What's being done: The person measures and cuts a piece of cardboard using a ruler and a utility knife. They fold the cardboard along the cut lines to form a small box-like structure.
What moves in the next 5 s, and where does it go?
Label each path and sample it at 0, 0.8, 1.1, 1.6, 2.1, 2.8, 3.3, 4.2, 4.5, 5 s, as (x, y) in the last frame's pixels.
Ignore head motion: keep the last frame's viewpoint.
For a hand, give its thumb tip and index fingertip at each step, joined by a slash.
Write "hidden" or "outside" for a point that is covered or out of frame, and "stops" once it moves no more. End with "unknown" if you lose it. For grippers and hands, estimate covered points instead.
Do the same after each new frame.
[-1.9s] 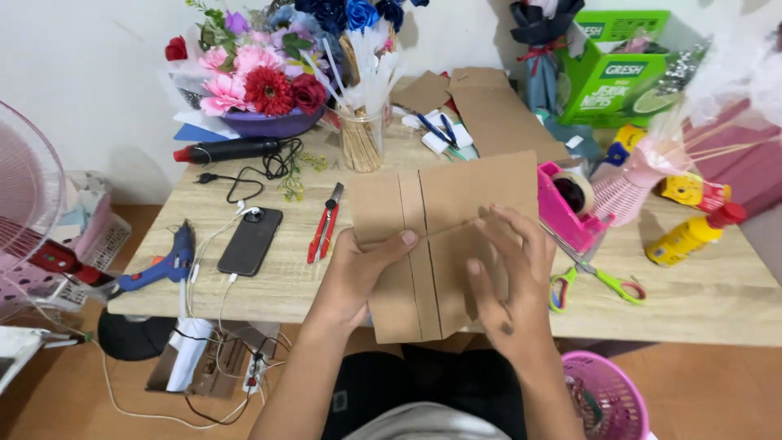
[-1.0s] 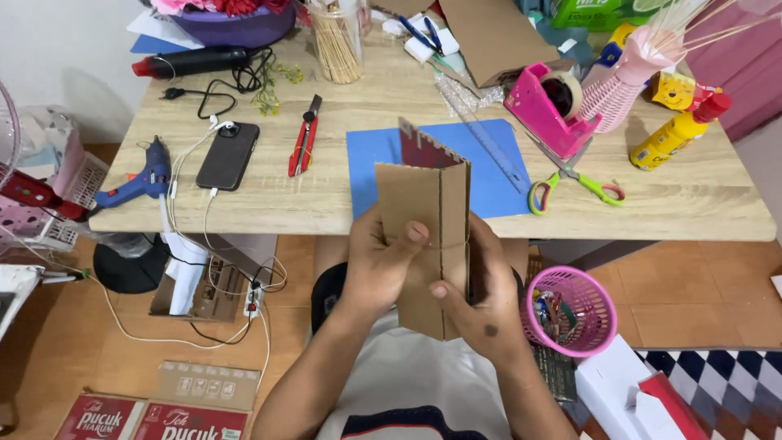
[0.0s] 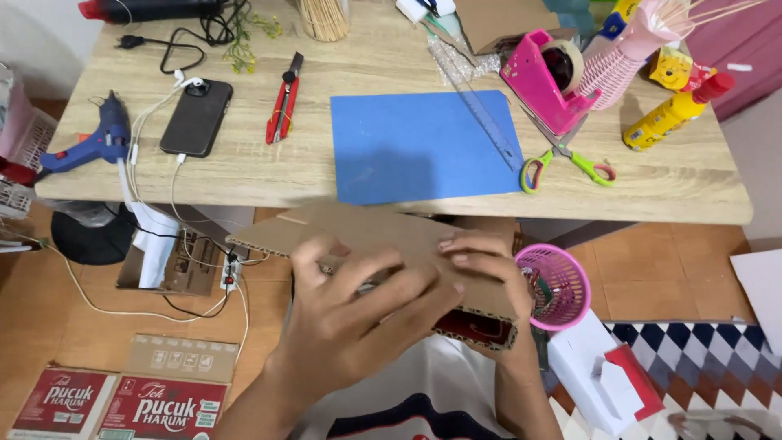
scored brown cardboard sheet: (397, 251) (403, 249) (418, 257) (408, 251) (455, 214) (445, 181) (476, 214) (454, 194) (453, 206) (452, 212)
left hand: (440, 292)/(450, 290) (404, 270)/(405, 277) (403, 264)/(424, 258) (382, 223)/(385, 184) (376, 199)/(348, 150) (415, 248)/(408, 181) (441, 270)/(443, 207) (392, 202)/(385, 179) (393, 211)/(383, 175) (396, 214)/(404, 199)
right hand: (457, 297)/(457, 266) (479, 287)/(457, 262) (432, 277)/(444, 239) (421, 259)/(445, 182) (511, 224)/(537, 189) (420, 319)/(446, 266) (528, 191)/(543, 122) (465, 160)/(483, 127) (450, 165)/(468, 130) (448, 175)/(457, 137)

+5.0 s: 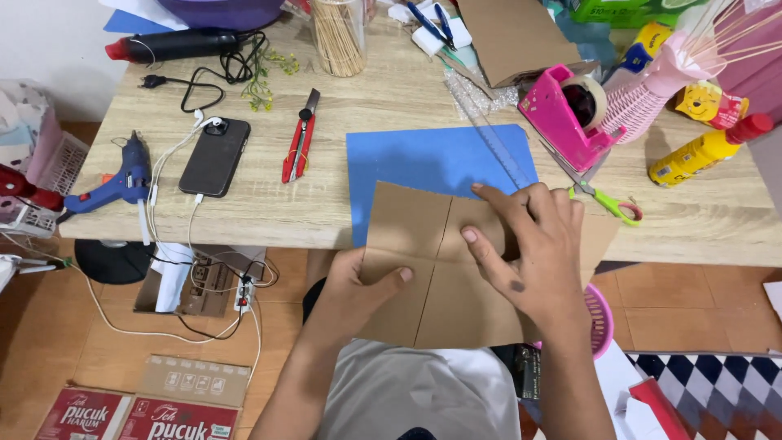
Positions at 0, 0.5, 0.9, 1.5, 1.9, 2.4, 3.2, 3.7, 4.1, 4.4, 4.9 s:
scored brown cardboard sheet: (470, 266) (475, 254) (471, 224) (436, 172) (438, 161) (444, 163) (439, 174) stops
clear plastic ruler: (487, 132) (487, 132) (487, 132) (487, 132) (487, 132) (469, 115) (446, 106) (434, 100) stops
left hand: (411, 267)/(420, 248) (411, 251)/(417, 236) (404, 210)/(393, 174) (373, 152)/(359, 123) (379, 132)/(376, 114) (362, 135)/(362, 126) (391, 163)/(382, 148) (391, 163)/(383, 148) (391, 164)/(384, 147) (392, 163)/(384, 147) (345, 140)/(340, 118)
right hand: (467, 229)/(476, 189) (462, 229)/(476, 191) (455, 190)/(467, 154) (426, 139)/(431, 116) (425, 136)/(429, 119) (460, 122)/(460, 108) (429, 111)/(422, 108) (426, 137)/(430, 127) (431, 136)/(439, 127) (441, 136)/(448, 128) (448, 121)/(460, 119)

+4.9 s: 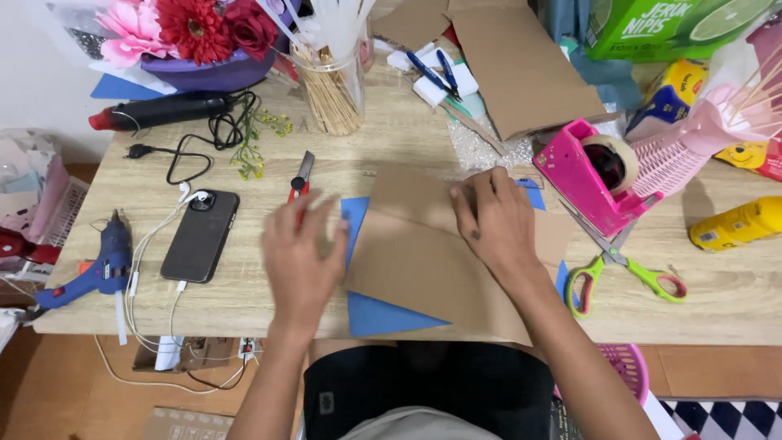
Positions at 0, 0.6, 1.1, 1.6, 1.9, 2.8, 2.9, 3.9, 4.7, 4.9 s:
scored brown cardboard sheet: (446, 254) (452, 276) (466, 288) (466, 419) (465, 407) (503, 348) (482, 349) (450, 259) (431, 248) (430, 236)
clear plastic ruler: (519, 183) (519, 183) (519, 183) (519, 183) (519, 183) (519, 183) (519, 183) (519, 183) (519, 183) (448, 167)
red utility knife: (298, 189) (298, 189) (298, 189) (298, 189) (298, 189) (298, 189) (298, 189) hidden (303, 199) (298, 206)
left hand: (342, 225)/(335, 202) (428, 270)/(434, 258) (436, 274)/(417, 232) outside/(452, 376) (447, 430)/(445, 363) (411, 368)/(414, 330) (407, 361)/(406, 324) (397, 246)/(363, 200) (311, 203)/(297, 184) (327, 210)/(314, 193)
right hand: (456, 192)/(470, 187) (486, 204)/(491, 206) (532, 200)/(526, 225) (548, 335)/(525, 314) (525, 319)/(508, 280) (452, 379)/(482, 346) (455, 378)/(491, 337) (447, 201)/(461, 184) (448, 198)/(450, 195) (448, 180)/(449, 173)

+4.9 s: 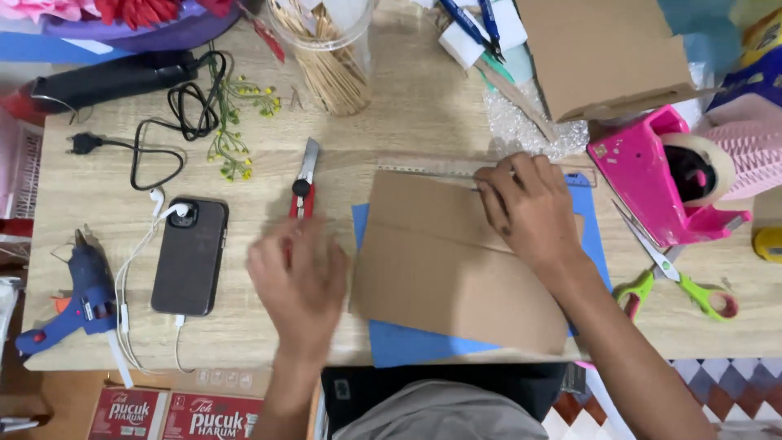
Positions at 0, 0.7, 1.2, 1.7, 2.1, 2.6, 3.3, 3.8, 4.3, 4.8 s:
scored brown cardboard sheet: (458, 259) (453, 263) (462, 281) (462, 281) (462, 281) (474, 298) (478, 286) stops
clear plastic ruler: (483, 171) (482, 289) (463, 285) (479, 305) (505, 298) (486, 242) (471, 221) stops
left hand: (338, 240)/(321, 224) (411, 277)/(403, 263) (462, 362)/(435, 331) (385, 337)/(382, 312) (403, 307)/(404, 280) (388, 253)/(377, 228) (381, 240)/(372, 225) (381, 236)/(371, 229) stops
right hand: (481, 184)/(482, 176) (487, 278)/(517, 188) (466, 237)/(478, 193) (593, 251)/(607, 249) (517, 307)/(522, 285) (446, 251)/(436, 240) (446, 235)/(433, 221) stops

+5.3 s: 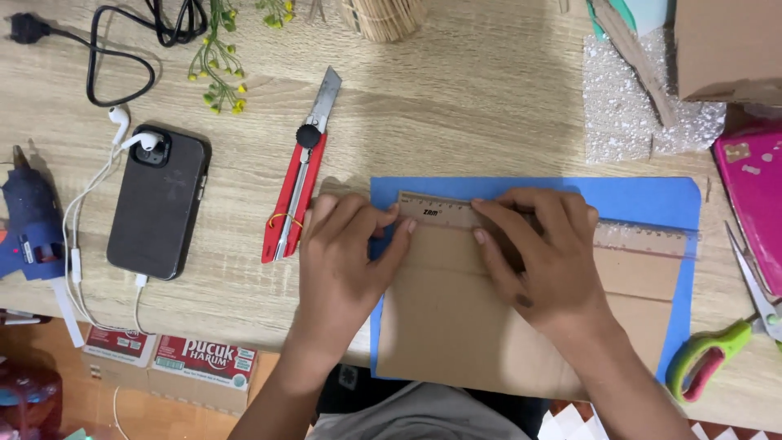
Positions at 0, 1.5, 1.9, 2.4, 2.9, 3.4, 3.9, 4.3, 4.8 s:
scored brown cardboard sheet: (519, 299) (519, 299) (523, 306) (498, 317) (479, 301) stops
clear plastic ruler: (546, 227) (560, 268) (614, 259) (603, 277) (600, 269) (589, 258) stops
left hand: (407, 223)/(393, 229) (419, 234)/(405, 213) (470, 246)/(454, 222) (453, 267)/(439, 224) (456, 261)/(454, 219) (440, 255)/(443, 217) stops
right hand: (482, 230)/(478, 207) (479, 251)/(470, 218) (528, 235)/(529, 213) (526, 258)/(528, 234) (526, 247)/(531, 224) (514, 243)/(516, 214) stops

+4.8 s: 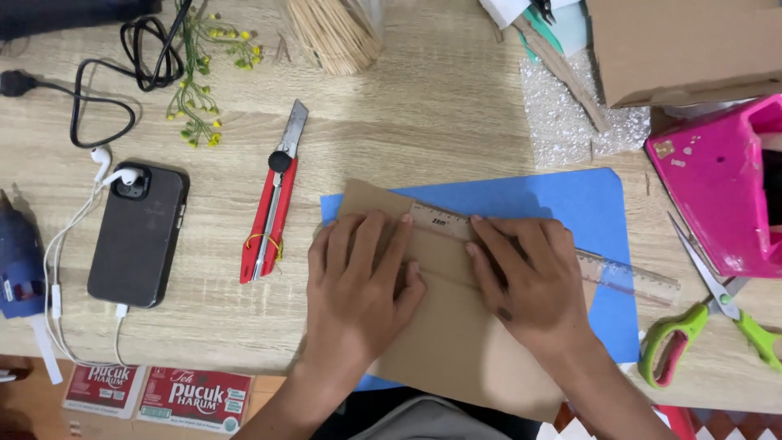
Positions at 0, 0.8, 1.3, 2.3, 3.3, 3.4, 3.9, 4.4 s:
clear plastic ruler: (542, 253) (543, 260) (542, 257) (551, 270) (548, 266) (549, 267) (545, 259) (545, 259)
red utility knife: (272, 196) (272, 196) (272, 196) (277, 208) (360, 282) (379, 284) (429, 325) (436, 331)
left hand: (409, 259)/(407, 224) (410, 257)/(407, 232) (411, 256)/(407, 231) (273, 253)/(273, 211) (395, 288)/(355, 296) (408, 280)/(384, 250) (452, 295)/(452, 272) (458, 300)/(459, 278)
right hand: (475, 241)/(475, 222) (472, 245)/(476, 229) (471, 246)/(472, 237) (451, 293)/(466, 250) (450, 288)/(463, 246) stops

